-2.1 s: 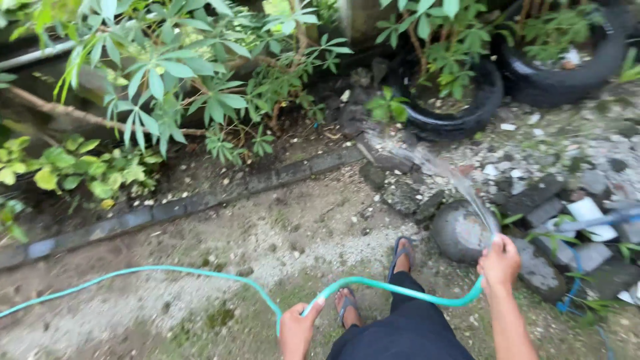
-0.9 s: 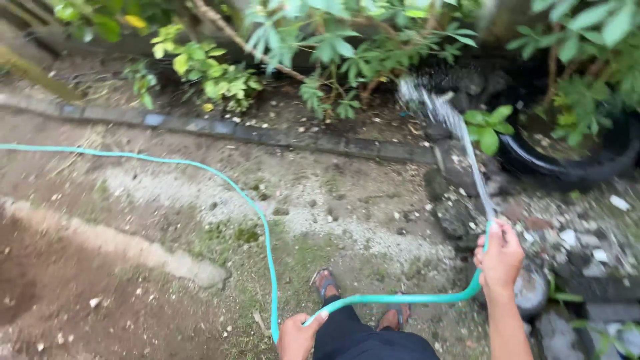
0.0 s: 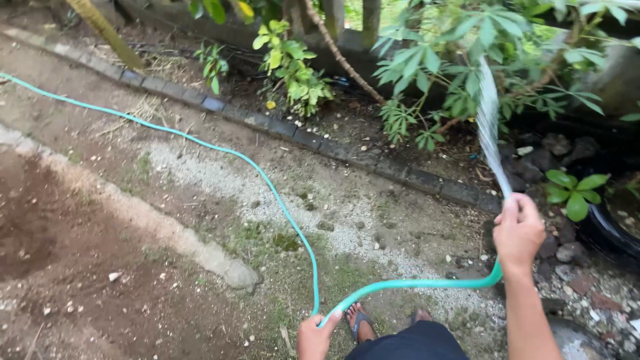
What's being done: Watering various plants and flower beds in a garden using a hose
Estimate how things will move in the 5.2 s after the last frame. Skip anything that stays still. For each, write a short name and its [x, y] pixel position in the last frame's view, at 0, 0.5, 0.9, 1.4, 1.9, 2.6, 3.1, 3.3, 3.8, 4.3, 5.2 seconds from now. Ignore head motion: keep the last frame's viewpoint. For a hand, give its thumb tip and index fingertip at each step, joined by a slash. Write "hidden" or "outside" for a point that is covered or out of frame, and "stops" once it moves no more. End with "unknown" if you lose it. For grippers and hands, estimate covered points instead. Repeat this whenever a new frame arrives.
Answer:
green garden hose: [380, 285] [356, 280] [347, 237] [313, 209] [267, 142] [244, 72] outside outside [253, 5] [246, 39] [228, 102]
left hand: [338, 312]/[323, 335] [320, 307]/[310, 328] [313, 257]/[306, 277] [288, 231]/[283, 251] [245, 190]/[245, 207] [223, 137]/[218, 155] [207, 27]/[206, 39] [214, 13]/[210, 26] [228, 24]/[217, 35] [225, 51]/[216, 65] [197, 95]/[192, 106]
right hand: [511, 201]/[503, 203] [472, 205]/[467, 203] [484, 199]/[481, 195] [395, 137]/[391, 138] [329, 54]/[326, 55] outside outside outside outside outside [276, 64]/[279, 66]

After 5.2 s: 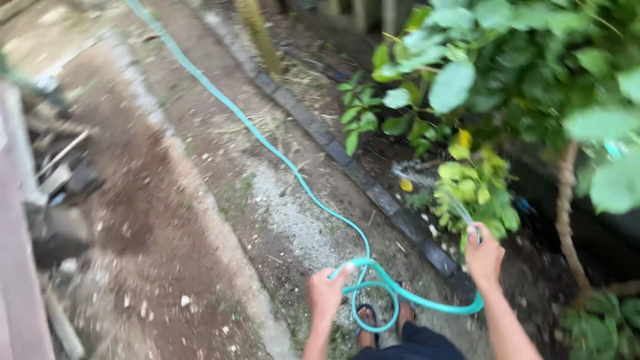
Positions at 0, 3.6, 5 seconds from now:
green garden hose: [385, 277] outside outside
right hand: [472, 230]/[471, 227] outside outside

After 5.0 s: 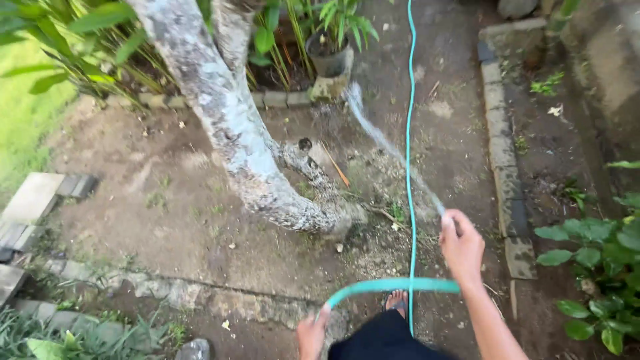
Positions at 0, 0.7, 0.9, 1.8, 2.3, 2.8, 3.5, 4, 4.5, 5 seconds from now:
green garden hose: [390, 284] [416, 118] [407, 90] [292, 43] [211, 49] [144, 75] [58, 109] [34, 147] [23, 157] outside
left hand: [328, 311]/[320, 323] [370, 172]/[378, 186] [377, 133]/[385, 143] [296, 64]/[307, 66] [220, 60]/[230, 58] [161, 100]/[170, 97] [97, 118]/[103, 111] [64, 152]/[73, 144] outside outside
right hand: [450, 225]/[443, 223] [437, 51]/[433, 55] [413, 33]/[411, 37] [240, 25]/[240, 29] [166, 45]/[169, 50] [95, 60]/[95, 64] [3, 105]/[5, 107] outside outside outside

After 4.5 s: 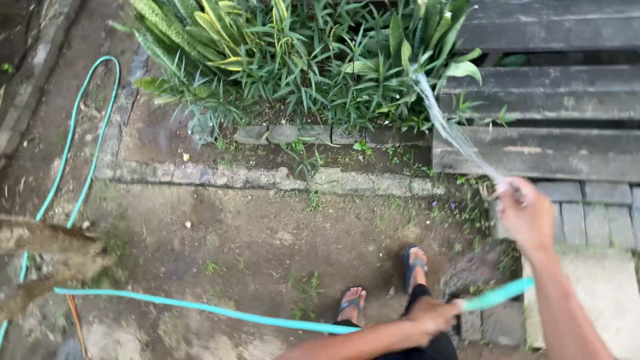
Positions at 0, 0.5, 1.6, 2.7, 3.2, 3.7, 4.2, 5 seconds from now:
green garden hose: [330, 328] [361, 237] [230, 158] [224, 138] [239, 154] [247, 160] [262, 154] [270, 148]
left hand: [464, 299]/[450, 320] [424, 206]/[423, 220] [219, 182]/[228, 195] [205, 149]/[212, 163] [213, 156]/[216, 171] [224, 162]/[227, 176] [242, 159]/[221, 173] [247, 148]/[235, 164]
right hand: [504, 187]/[498, 184] [505, 110]/[499, 113] [292, 74]/[291, 76] [274, 91]/[275, 92] [295, 119]/[295, 119] [303, 124]/[305, 123] [326, 127]/[328, 127] [340, 128]/[342, 124]

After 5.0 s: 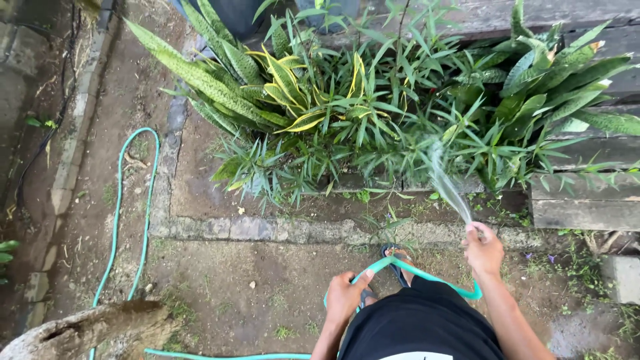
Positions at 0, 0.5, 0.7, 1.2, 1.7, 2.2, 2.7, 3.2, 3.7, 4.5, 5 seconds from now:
green garden hose: [390, 260] [399, 252] [406, 254] [404, 260] [404, 258] [404, 260] [396, 247] [373, 241] [328, 247] [257, 168] [186, 111]
left hand: [371, 271]/[359, 292] [372, 266]/[361, 288] [374, 268]/[364, 288] [375, 272]/[363, 292] [379, 266]/[362, 287] [379, 269]/[373, 289] [367, 263]/[362, 282] [345, 265]/[342, 288] [306, 279]/[315, 296] [243, 231]/[254, 241] [178, 180]/[182, 194]
right hand: [471, 229]/[470, 221] [495, 206]/[496, 200] [517, 201]/[517, 196] [520, 221]/[518, 216] [513, 242]/[512, 239] [506, 242]/[507, 237] [480, 204]/[481, 199] [429, 172]/[428, 164] [366, 141]/[365, 139] [246, 39]/[245, 36] outside

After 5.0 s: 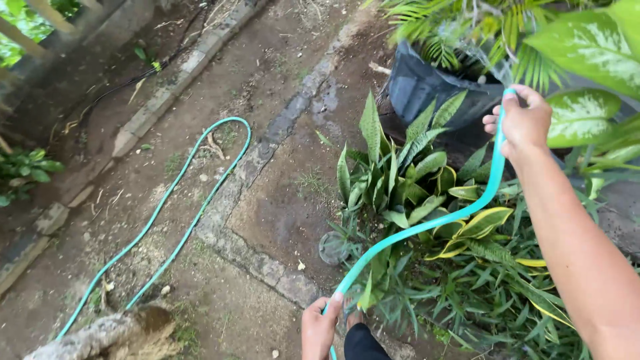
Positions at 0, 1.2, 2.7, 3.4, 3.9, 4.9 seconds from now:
green garden hose: [400, 236] [404, 227] [417, 217] [448, 265] [501, 310] outside
left hand: [339, 295]/[337, 317] [345, 256]/[341, 276] [357, 264]/[355, 283] [365, 280]/[357, 296] [409, 319]/[400, 331] outside
right hand: [509, 95]/[510, 88] [505, 81]/[507, 76] [504, 85]/[512, 72] outside [631, 208]/[634, 195] outside

